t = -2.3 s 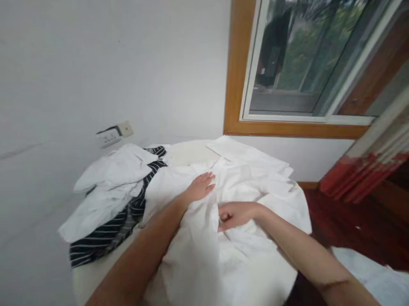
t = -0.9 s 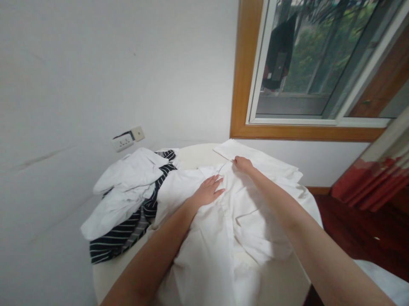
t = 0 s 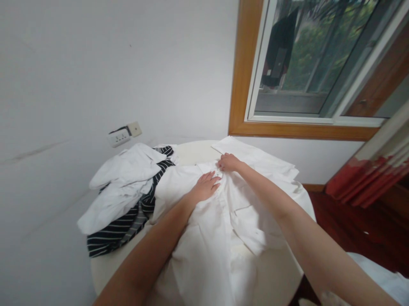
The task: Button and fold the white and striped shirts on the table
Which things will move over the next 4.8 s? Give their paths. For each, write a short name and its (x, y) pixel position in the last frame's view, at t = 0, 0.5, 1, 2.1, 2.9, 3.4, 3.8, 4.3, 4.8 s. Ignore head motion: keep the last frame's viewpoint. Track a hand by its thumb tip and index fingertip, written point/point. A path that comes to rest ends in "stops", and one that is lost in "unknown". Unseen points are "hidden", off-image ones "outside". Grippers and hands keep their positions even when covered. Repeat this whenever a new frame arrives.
right hand: (222, 169)/(220, 167) (220, 165)/(218, 161) (261, 165)/(262, 167) (292, 174)/(294, 179) (288, 163)/(287, 161) (251, 169)/(246, 169) (240, 172)/(241, 174) (229, 163)/(233, 165) (228, 161)/(228, 160)

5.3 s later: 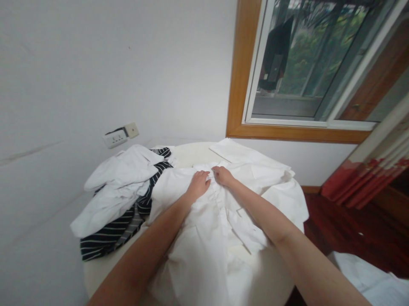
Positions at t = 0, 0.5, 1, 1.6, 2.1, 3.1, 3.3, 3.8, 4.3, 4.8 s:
left hand: (209, 179)/(210, 173) (210, 173)/(210, 171) (210, 172)/(209, 171) (208, 168)/(206, 171) stops
right hand: (217, 173)/(213, 169) (215, 173)/(212, 169) (217, 173)/(214, 170) (218, 172)/(215, 171) (217, 173)/(213, 171) (230, 158)/(233, 159) (218, 166)/(221, 162) (213, 172)/(216, 166) (215, 174)/(212, 172) (214, 174)/(210, 172)

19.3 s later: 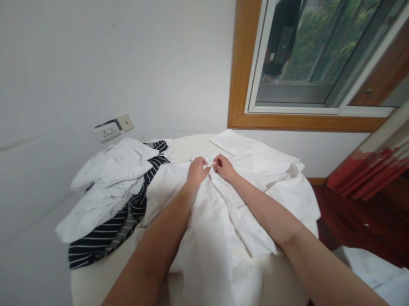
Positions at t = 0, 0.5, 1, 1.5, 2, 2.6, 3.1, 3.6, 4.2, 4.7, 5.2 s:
left hand: (208, 166)/(206, 163) (204, 169)/(204, 165) (207, 165)/(206, 169) (206, 177)/(205, 172) (206, 178)/(204, 170) (204, 176)/(206, 169) (206, 181)/(208, 175) (209, 178)/(210, 176) (211, 180)/(213, 177) (212, 179)/(211, 177) (211, 177)/(210, 178)
right hand: (216, 164)/(214, 162) (219, 166)/(213, 164) (218, 169)/(210, 167) (221, 178)/(216, 174) (213, 185)/(214, 173) (217, 175)/(216, 172) (211, 185)/(213, 178) (218, 180)/(216, 178) (219, 179)/(218, 178) (219, 178)/(216, 176) (218, 176)/(215, 173)

